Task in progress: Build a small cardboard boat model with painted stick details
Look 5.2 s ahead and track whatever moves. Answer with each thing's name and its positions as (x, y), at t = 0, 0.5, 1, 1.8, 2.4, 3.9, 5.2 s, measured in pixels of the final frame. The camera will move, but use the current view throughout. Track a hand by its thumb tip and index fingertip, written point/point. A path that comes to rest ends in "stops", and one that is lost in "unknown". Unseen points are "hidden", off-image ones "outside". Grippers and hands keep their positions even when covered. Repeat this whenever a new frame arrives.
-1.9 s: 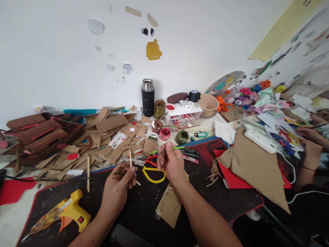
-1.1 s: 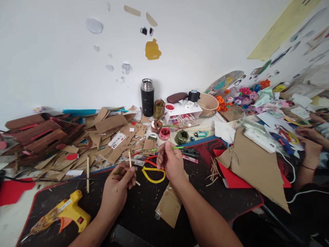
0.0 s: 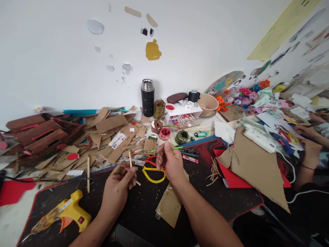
right hand: (167, 141)/(159, 153) (167, 141)/(158, 153) (168, 141)/(159, 152) (169, 142)/(159, 153) (169, 140)/(159, 152) (172, 136)/(164, 149) (170, 138)/(162, 149)

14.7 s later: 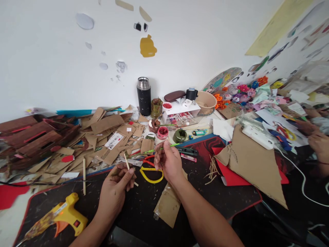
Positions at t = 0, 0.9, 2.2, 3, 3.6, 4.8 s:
thin green paintbrush: (153, 151) (156, 148) (156, 148) (154, 150) (174, 146) (194, 132)
left hand: (135, 167)/(129, 169) (135, 167)/(131, 171) (135, 167)/(132, 172) (133, 167)/(130, 170) (132, 167)/(131, 171) (133, 169)/(133, 175)
right hand: (165, 139)/(157, 151) (169, 137)/(161, 149) (167, 137)/(159, 149) (166, 138)/(157, 149) (181, 135)/(170, 147) (196, 124)/(190, 131)

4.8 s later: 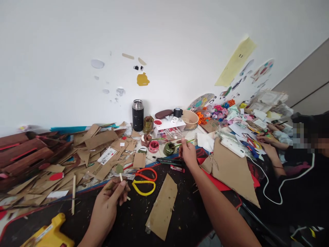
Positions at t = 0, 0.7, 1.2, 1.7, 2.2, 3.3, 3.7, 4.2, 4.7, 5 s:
wooden stick with green round tip: (120, 174) (121, 175) (114, 176) (104, 167) (112, 166) (111, 166) (111, 167) (114, 167) (115, 163) (115, 164)
left hand: (128, 180)/(127, 187) (127, 179)/(129, 188) (123, 178)/(122, 183) (115, 169)/(112, 177) (120, 169)/(118, 173) (117, 167)/(112, 172) (118, 168)/(114, 176) (120, 169)/(118, 173) (111, 164)/(106, 169) (110, 165)/(104, 169)
right hand: (181, 137)/(178, 144) (185, 146)/(183, 153) (145, 164)/(145, 174) (114, 167)/(115, 173) (120, 164)/(122, 172) (121, 166)/(123, 173) (120, 167)/(123, 173) (123, 165)/(126, 171) (128, 161)/(132, 167) (127, 162)/(130, 168)

